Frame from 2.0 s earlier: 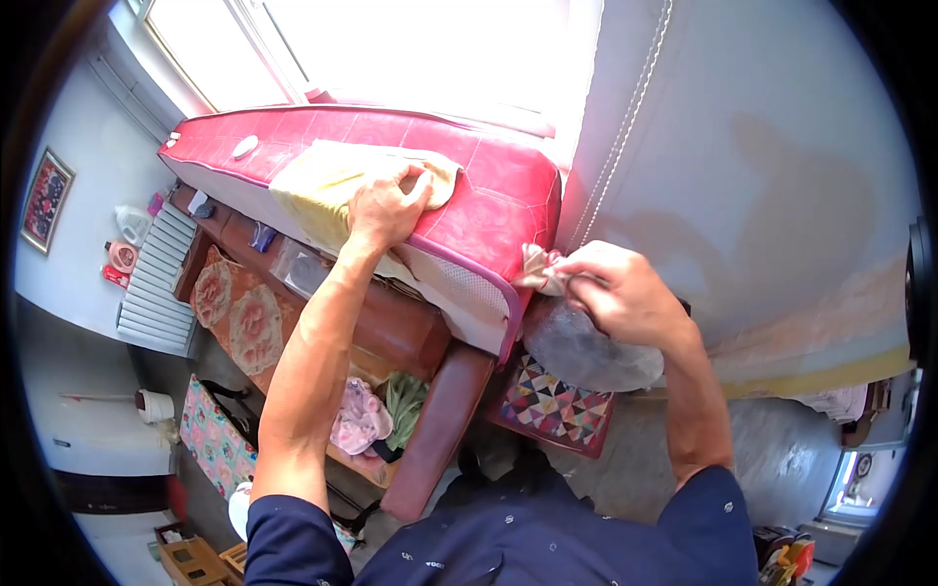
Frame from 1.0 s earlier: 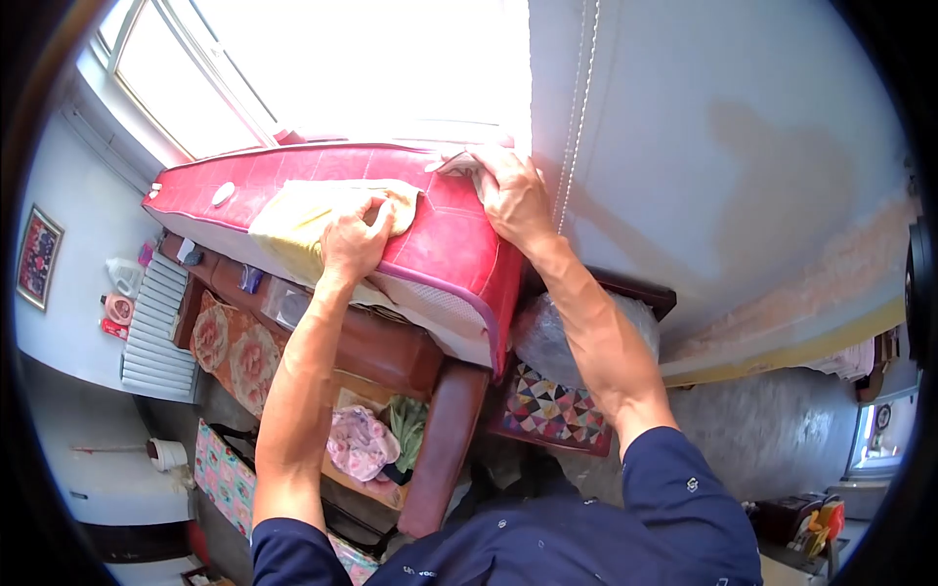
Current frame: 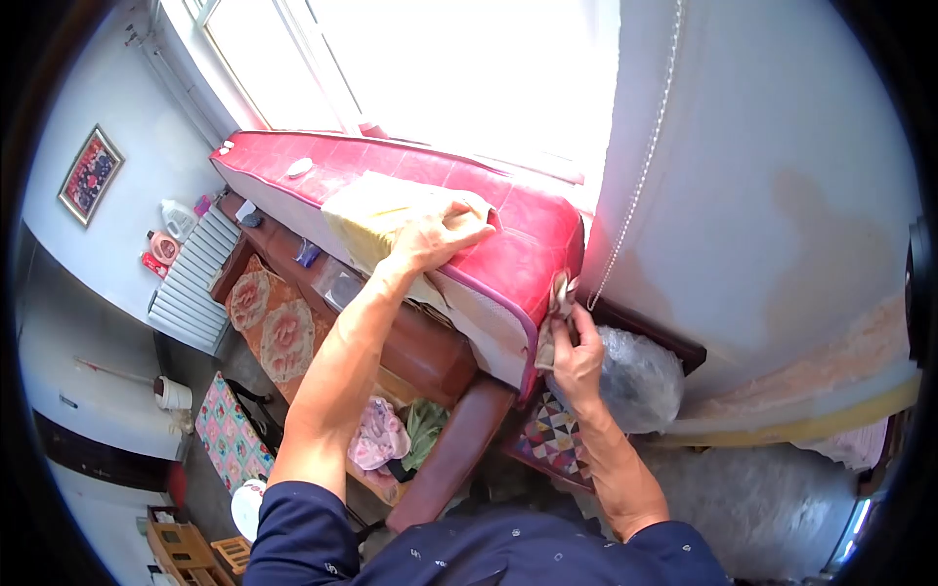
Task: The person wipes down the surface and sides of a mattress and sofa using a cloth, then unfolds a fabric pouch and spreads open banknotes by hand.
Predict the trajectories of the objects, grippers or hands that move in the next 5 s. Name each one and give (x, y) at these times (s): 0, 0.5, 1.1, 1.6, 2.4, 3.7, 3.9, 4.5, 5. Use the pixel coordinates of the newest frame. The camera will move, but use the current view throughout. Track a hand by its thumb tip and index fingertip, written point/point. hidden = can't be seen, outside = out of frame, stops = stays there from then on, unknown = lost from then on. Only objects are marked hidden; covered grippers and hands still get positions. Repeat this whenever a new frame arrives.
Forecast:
small patterned cleaning cloth: (555, 315) (579, 443) (628, 440) (598, 478) (397, 352) (592, 425) (584, 355) (561, 356) (526, 349)
yellow towel: (384, 220) (373, 222) (411, 226) (404, 227) (393, 212) stops
left hand: (482, 227)/(459, 205) (463, 170)/(463, 171) (359, 175)/(348, 176) (348, 151)/(333, 143) (408, 491)/(401, 488) (434, 541)/(434, 541) (439, 557)/(439, 557) (431, 555)/(430, 554) (425, 544)/(424, 543)
right hand: (551, 326)/(554, 309) (586, 439)/(586, 429) (630, 439)/(630, 430) (600, 468)/(602, 458) (408, 344)/(397, 332) (597, 414)/(600, 398) (590, 341)/(600, 313) (552, 357)/(558, 342) (535, 364)/(545, 353)

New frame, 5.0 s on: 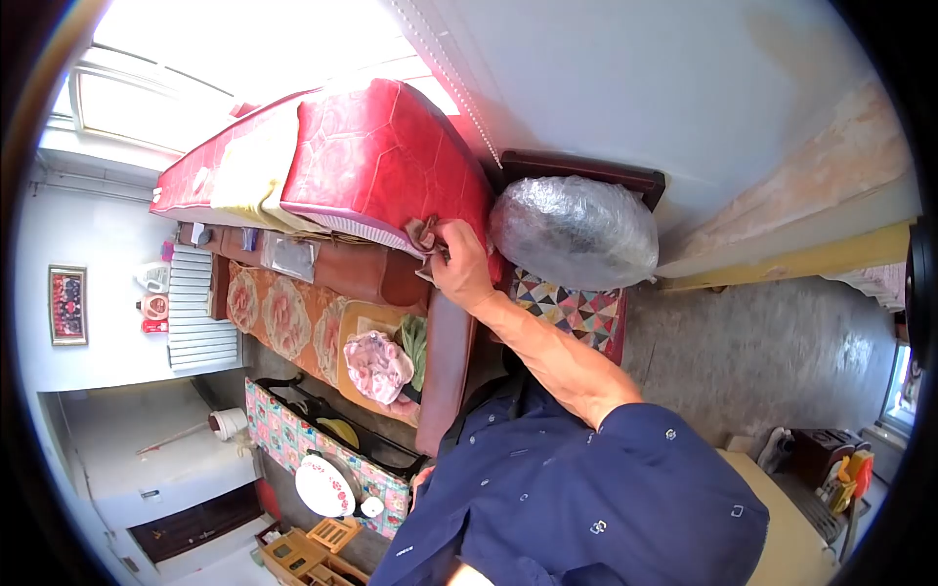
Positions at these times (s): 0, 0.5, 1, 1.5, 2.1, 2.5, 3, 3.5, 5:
small patterned cleaning cloth: (425, 242) (415, 171) (381, 126) (458, 129) (476, 211) (485, 221) (458, 237) (438, 212) (501, 164)
left hand: (442, 464)/(443, 463) (426, 456)/(426, 455) (384, 178)/(375, 153) (398, 153)/(381, 106) (401, 153)/(402, 116) stops
right hand: (443, 254)/(446, 238) (442, 185)/(441, 163) (419, 128)/(413, 106) (457, 131)/(460, 122) (475, 215)/(478, 206) (479, 224)/(477, 217) (467, 246)/(470, 230) (447, 235)/(453, 212) (530, 165)/(522, 159)

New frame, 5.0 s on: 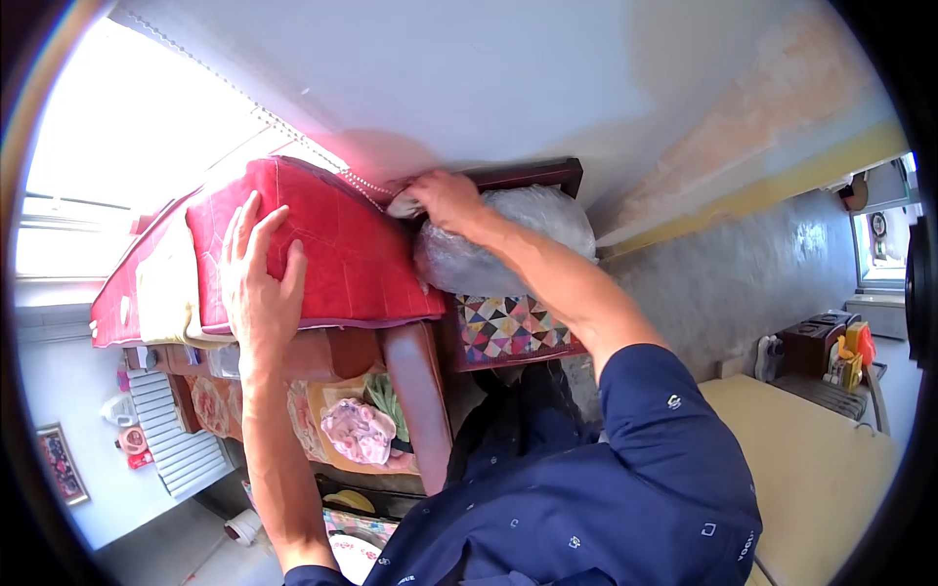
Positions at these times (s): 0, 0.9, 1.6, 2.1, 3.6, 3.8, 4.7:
small patterned cleaning cloth: (406, 204) (545, 222) (402, 255) (404, 286) (502, 343) (500, 347) (501, 362)
left hand: (291, 244)/(282, 208) (287, 242)/(276, 211) (285, 238)/(278, 209) (286, 237)/(279, 210) (283, 236)/(276, 211) (279, 234)/(274, 210) (426, 466)/(413, 466)
right hand: (436, 195)/(426, 191) (532, 228)/(536, 209) (398, 256)/(392, 233) (410, 299)/(407, 278) (499, 330)/(495, 320) (498, 337)/(490, 328) (486, 353)/(477, 347)

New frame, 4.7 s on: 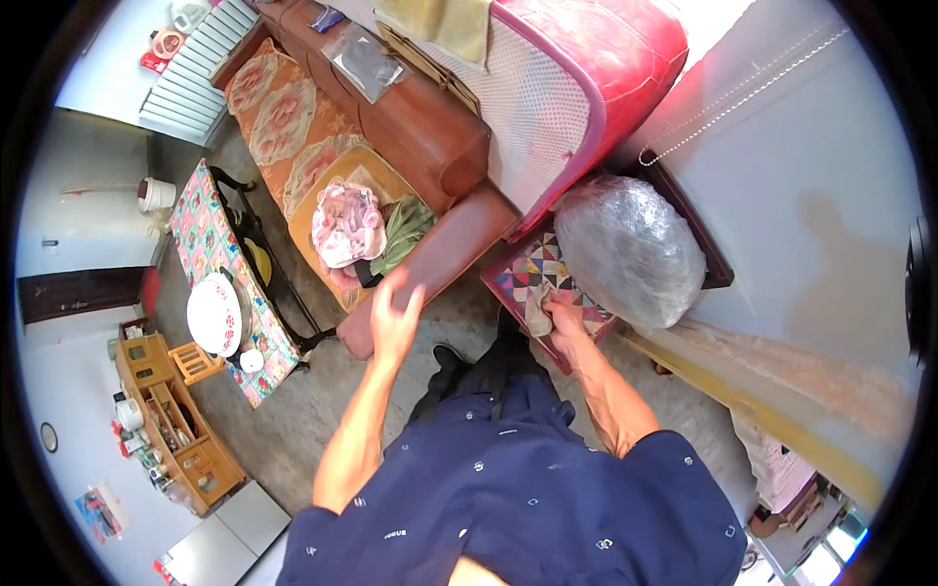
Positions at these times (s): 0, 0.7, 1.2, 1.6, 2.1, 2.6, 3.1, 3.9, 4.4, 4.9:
small patterned cleaning cloth: (538, 312) (440, 215) (456, 206) (442, 148) (459, 149) (482, 190) (405, 276) (335, 360) (322, 379) (277, 388)
left hand: (413, 317)/(399, 304) (374, 430)/(371, 430) (385, 413)/(383, 414) (391, 419)/(392, 421) (391, 427)/(393, 428) (403, 451)/(405, 453) (422, 459)/(426, 460) (390, 494)/(398, 494) (384, 500)/(392, 499) (350, 496)/(358, 495)
right hand: (539, 294)/(535, 283) (458, 199)/(462, 188) (473, 181)/(480, 171) (435, 130)/(436, 114) (459, 153)/(464, 131) (481, 186)/(492, 172) (416, 284)/(410, 278) (339, 376)/(335, 369) (325, 373)/(323, 368) (273, 388)/(275, 385)

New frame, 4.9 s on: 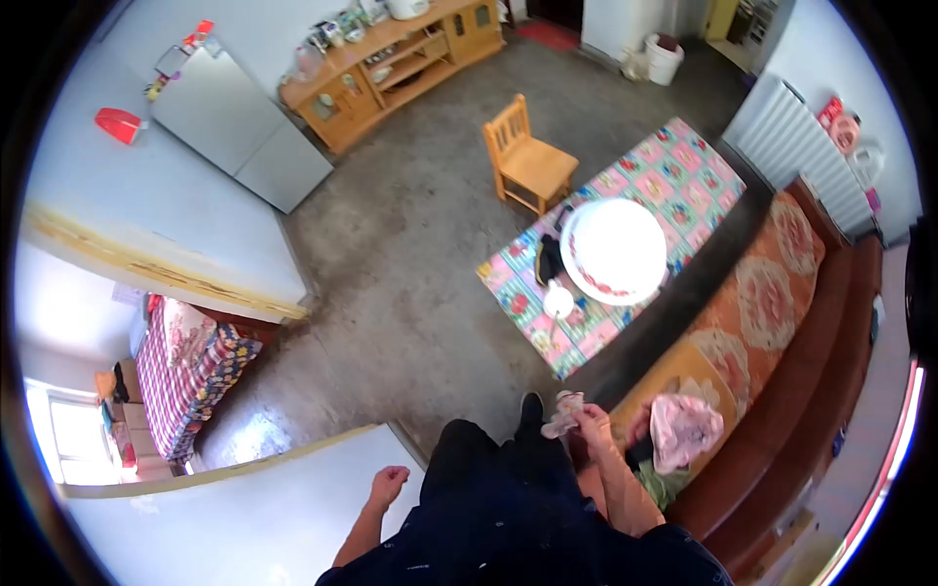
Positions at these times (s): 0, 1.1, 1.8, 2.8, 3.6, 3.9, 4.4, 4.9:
small patterned cleaning cloth: (564, 415) (437, 192) (386, 112) (454, 34) (536, 12) (585, 4) (651, 7) (683, 11)
left hand: (408, 472)/(408, 473) (345, 280)/(347, 286) (383, 115)/(384, 114) (446, 24)/(451, 26) (530, 10)/(534, 13) outside/(577, 3) outside/(641, 2) (676, 1)/(676, 6)
right hand: (565, 409)/(565, 406) (441, 186)/(450, 182) (385, 103)/(391, 102) (459, 40)/(464, 39) (558, 2)/(559, 6) (603, 5)/(604, 8) (670, 13)/(667, 18) (701, 19)/(698, 23)

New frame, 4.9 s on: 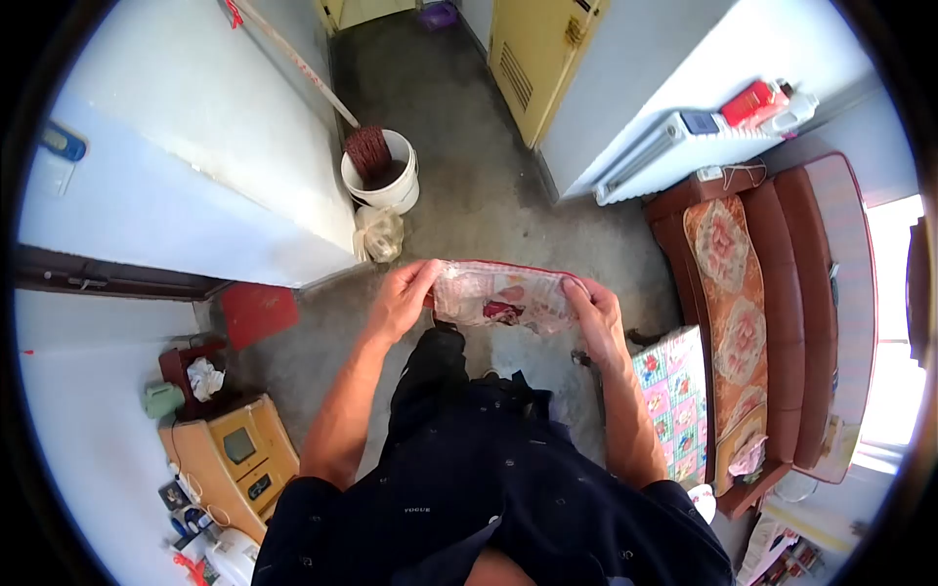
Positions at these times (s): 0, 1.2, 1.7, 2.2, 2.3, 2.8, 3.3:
small patterned cleaning cloth: (503, 296) (551, 172) (552, 163) (566, 166) (568, 169) (550, 184) (562, 189)
left hand: (439, 263)/(452, 275) (496, 127)/(498, 149) (510, 116)/(519, 127) (507, 134)/(516, 137) (505, 135)/(511, 139) (508, 140)/(506, 153) (510, 158)/(519, 153)
right hand: (571, 283)/(561, 287) (609, 176)/(595, 185) (614, 172)/(599, 178) (608, 172)/(594, 178) (609, 171)/(594, 178) (610, 184)/(596, 185) (621, 194)/(604, 196)

